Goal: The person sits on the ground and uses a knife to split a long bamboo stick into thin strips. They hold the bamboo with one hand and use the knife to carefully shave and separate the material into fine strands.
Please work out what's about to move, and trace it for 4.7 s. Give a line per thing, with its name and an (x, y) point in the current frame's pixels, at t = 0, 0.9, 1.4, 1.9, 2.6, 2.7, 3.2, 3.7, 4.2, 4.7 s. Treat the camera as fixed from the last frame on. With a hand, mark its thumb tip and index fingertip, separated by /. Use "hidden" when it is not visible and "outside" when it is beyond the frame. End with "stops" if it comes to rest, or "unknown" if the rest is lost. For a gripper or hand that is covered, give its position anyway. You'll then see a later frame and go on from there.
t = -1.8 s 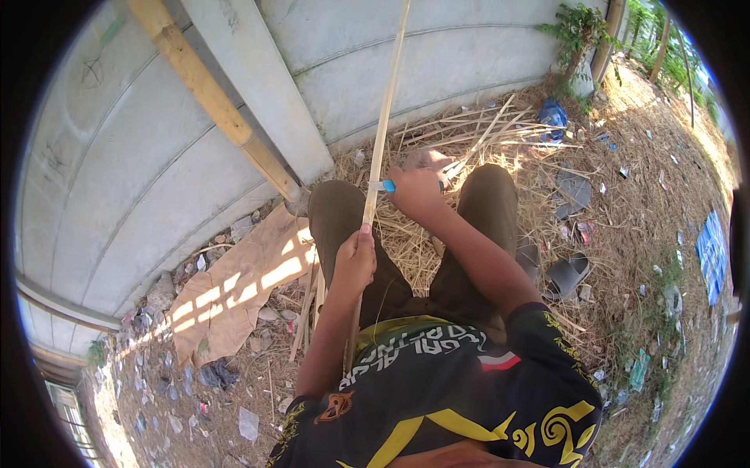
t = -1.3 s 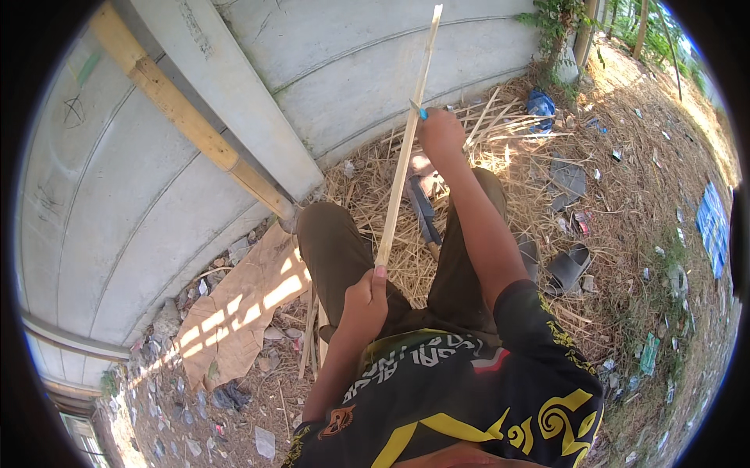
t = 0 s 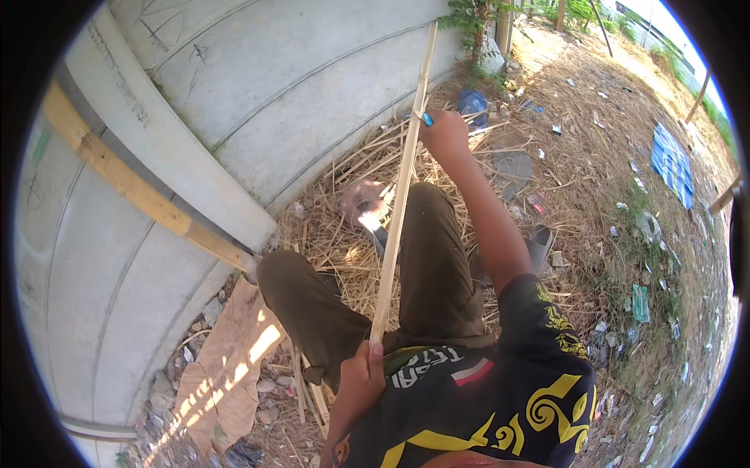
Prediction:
long bamboo strip: (402, 197) (389, 198) (397, 192) (394, 193) (398, 195) (413, 199) (398, 180) (395, 179) (412, 166) (403, 180)
blue utility knife: (427, 119) (414, 124) (418, 131) (414, 142) (426, 91) (450, 73) (417, 183) (413, 172) (420, 218) (430, 91)
left hand: (377, 345)/(377, 357) (373, 345)/(372, 359) (374, 345)/(377, 362) (373, 346)/(380, 371) (375, 350)/(379, 372) (377, 354)/(380, 373) (377, 310)/(382, 332) (383, 304)/(388, 330) (391, 306)/(398, 322) (387, 321)/(388, 331)
right hand: (419, 124)/(425, 126) (423, 122)/(426, 125) (425, 130)/(427, 129) (421, 132)/(423, 132) (440, 92)/(441, 95) (452, 81)/(454, 85) (413, 184)/(419, 180) (401, 161)/(411, 157) (415, 201)/(426, 200) (431, 105)/(435, 106)

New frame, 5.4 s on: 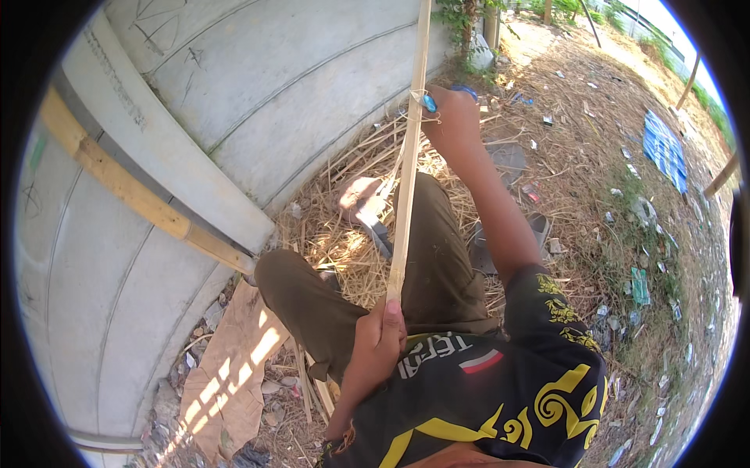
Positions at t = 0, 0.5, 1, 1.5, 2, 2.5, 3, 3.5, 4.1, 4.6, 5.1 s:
long bamboo strip: (410, 166) (404, 159) (429, 178) (398, 179) (371, 191) (382, 177) (399, 175) (401, 184) (386, 189) (344, 188) (376, 180)
blue utility knife: (429, 104) (418, 182) (456, 87) (411, 214) (384, 89) (397, 198) (413, 214) (416, 230) (408, 240) (365, 176) (401, 72)
left hand: (394, 301)/(397, 328) (389, 290)/(395, 318) (404, 306)/(405, 327) (390, 294)/(393, 310) (374, 305)/(376, 320) (375, 291)/(383, 318) (386, 289)/(393, 317) (389, 286)/(394, 314) (386, 282)/(393, 306) (360, 282)/(369, 299) (378, 296)/(382, 314)
right hand: (417, 112)/(423, 106) (418, 171)/(423, 166) (460, 100)/(461, 102) (413, 201)/(417, 200) (397, 103)/(397, 104) (398, 186)/(398, 179) (412, 196)/(417, 196) (412, 209)/(416, 205) (403, 217)/(408, 214) (363, 163)/(363, 163) (399, 85)/(403, 85)

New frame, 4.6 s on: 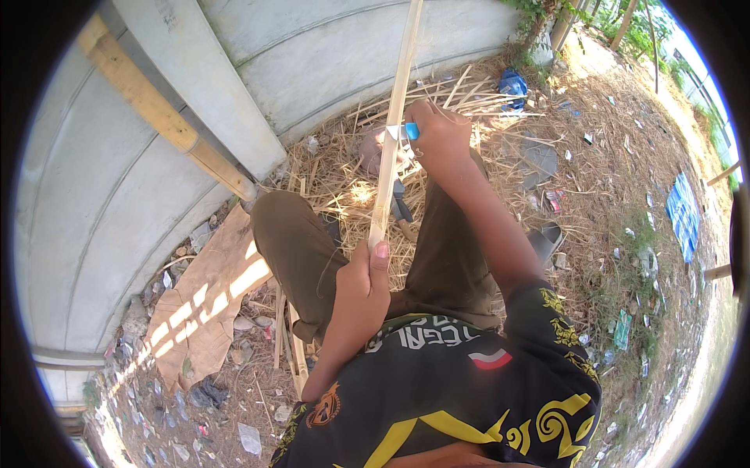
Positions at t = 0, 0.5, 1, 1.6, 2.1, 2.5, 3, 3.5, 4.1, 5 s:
long bamboo strip: (391, 138) (426, 140) (413, 129) (415, 144) (425, 129) (411, 119) (437, 123) (446, 131) (439, 123) (426, 122)
blue utility knife: (411, 131) (478, 39) (423, 150) (458, 33) (426, 160) (444, 33) (450, 119) (502, 5) (459, 179) (419, 216)
left hand: (382, 248)/(384, 267) (395, 266)/(392, 285) (396, 255)/(388, 274) (387, 272)/(379, 292) (392, 257)/(392, 288) (393, 259)/(390, 286) (402, 262)/(403, 282) (400, 275)/(399, 302) (391, 252)/(394, 283) (388, 256)/(398, 287)
right hand: (413, 117)/(414, 116) (472, 50)/(475, 52) (432, 141)/(436, 139) (456, 51)/(457, 55) (429, 145)/(436, 142) (456, 34)/(459, 33) (457, 111)/(461, 105) (508, 25)/(508, 25) (442, 167)/(451, 176) (392, 206)/(403, 199)

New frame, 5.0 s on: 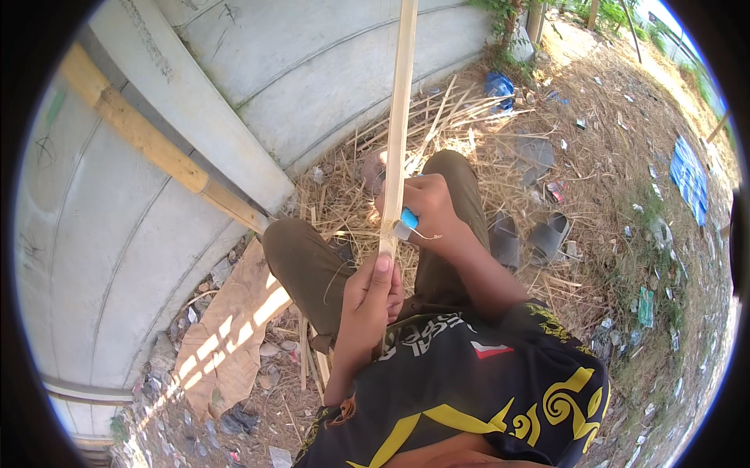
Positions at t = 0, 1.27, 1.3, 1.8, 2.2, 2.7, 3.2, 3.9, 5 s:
long bamboo strip: (397, 135) (399, 148) (395, 149) (421, 143) (461, 162) (450, 181) (464, 197) (481, 239) (464, 225)
blue utility knife: (408, 219) (411, 230) (408, 234) (427, 220) (492, 106) (469, 211) (458, 246) (489, 265) (459, 258)
left hand: (381, 256)/(396, 284) (386, 267)/(395, 298) (383, 271)/(393, 301) (396, 267)/(404, 296) (413, 280)/(415, 307) (411, 270)/(405, 292) (433, 279)/(429, 277) (431, 294)/(424, 301) (420, 295)/(408, 302)
right hand: (383, 214)/(391, 206) (398, 189)/(405, 196) (397, 188)/(405, 196) (416, 194)/(428, 195) (470, 109)/(477, 121) (463, 217)/(472, 210) (455, 254)/(473, 251) (477, 265)/(493, 271) (453, 264)/(474, 272)

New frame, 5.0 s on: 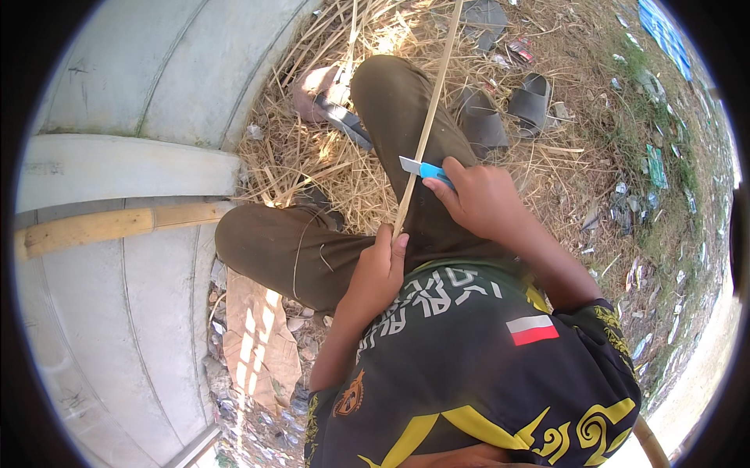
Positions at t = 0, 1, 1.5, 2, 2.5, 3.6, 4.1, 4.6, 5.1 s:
long bamboo strip: (427, 129) (435, 126) (427, 134) (419, 166) (417, 176) (430, 149) (410, 178) (425, 137) (426, 161)
blue utility knife: (434, 173) (438, 194) (433, 180) (437, 164) (437, 170) (439, 189) (432, 184) (432, 182) (444, 170)
left hand: (404, 234)/(395, 243) (415, 214)/(411, 222) (411, 223)/(403, 233) (374, 286)/(362, 294) (376, 293)/(365, 294) (406, 235)/(395, 238) (379, 283)/(371, 286) (406, 225)/(393, 234) (398, 262)/(382, 271)
right hand: (429, 185)/(459, 183) (435, 206)/(465, 199) (429, 191)/(459, 190) (431, 175)/(461, 181) (435, 180)/(464, 182) (434, 202)/(465, 195) (427, 197)/(460, 193) (427, 194)/(460, 191) (436, 183)/(469, 186)

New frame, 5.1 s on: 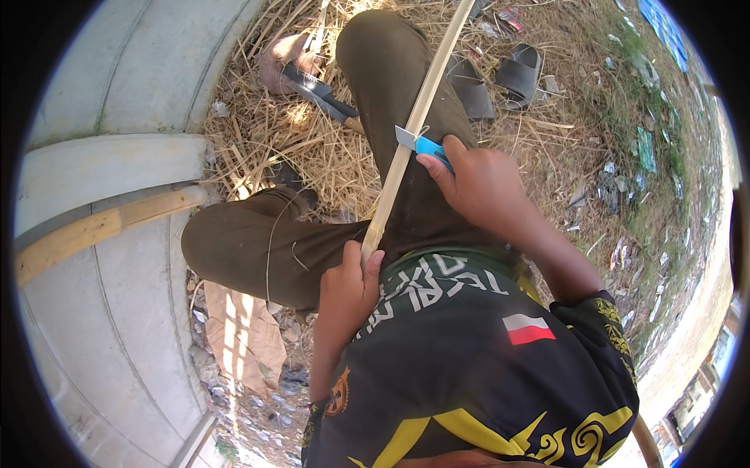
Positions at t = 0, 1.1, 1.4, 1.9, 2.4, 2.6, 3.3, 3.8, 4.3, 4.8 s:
long bamboo strip: (409, 138) (414, 193) (412, 192) (444, 135) (435, 111) (426, 114) (415, 172) (422, 190) (435, 109) (433, 113)
blue utility knife: (430, 150) (478, 143) (488, 136) (468, 138) (443, 156) (445, 142) (461, 136) (486, 126) (451, 145) (448, 147)
left hand: (380, 252)/(362, 260) (308, 354)/(300, 357) (299, 337)/(289, 341) (402, 225)/(374, 231) (394, 194)/(391, 211) (388, 196)/(391, 215) (356, 305)/(353, 308) (339, 331)/(338, 333) (395, 180)/(386, 201) (397, 177)/(390, 203)
right hand: (422, 165)/(459, 168) (466, 155)/(494, 168) (476, 146)/(499, 165) (457, 149)/(484, 164) (436, 170)/(470, 171) (434, 158)/(468, 164) (453, 144)/(479, 160) (481, 137)/(495, 162) (442, 157)/(473, 165) (437, 162)/(472, 167)

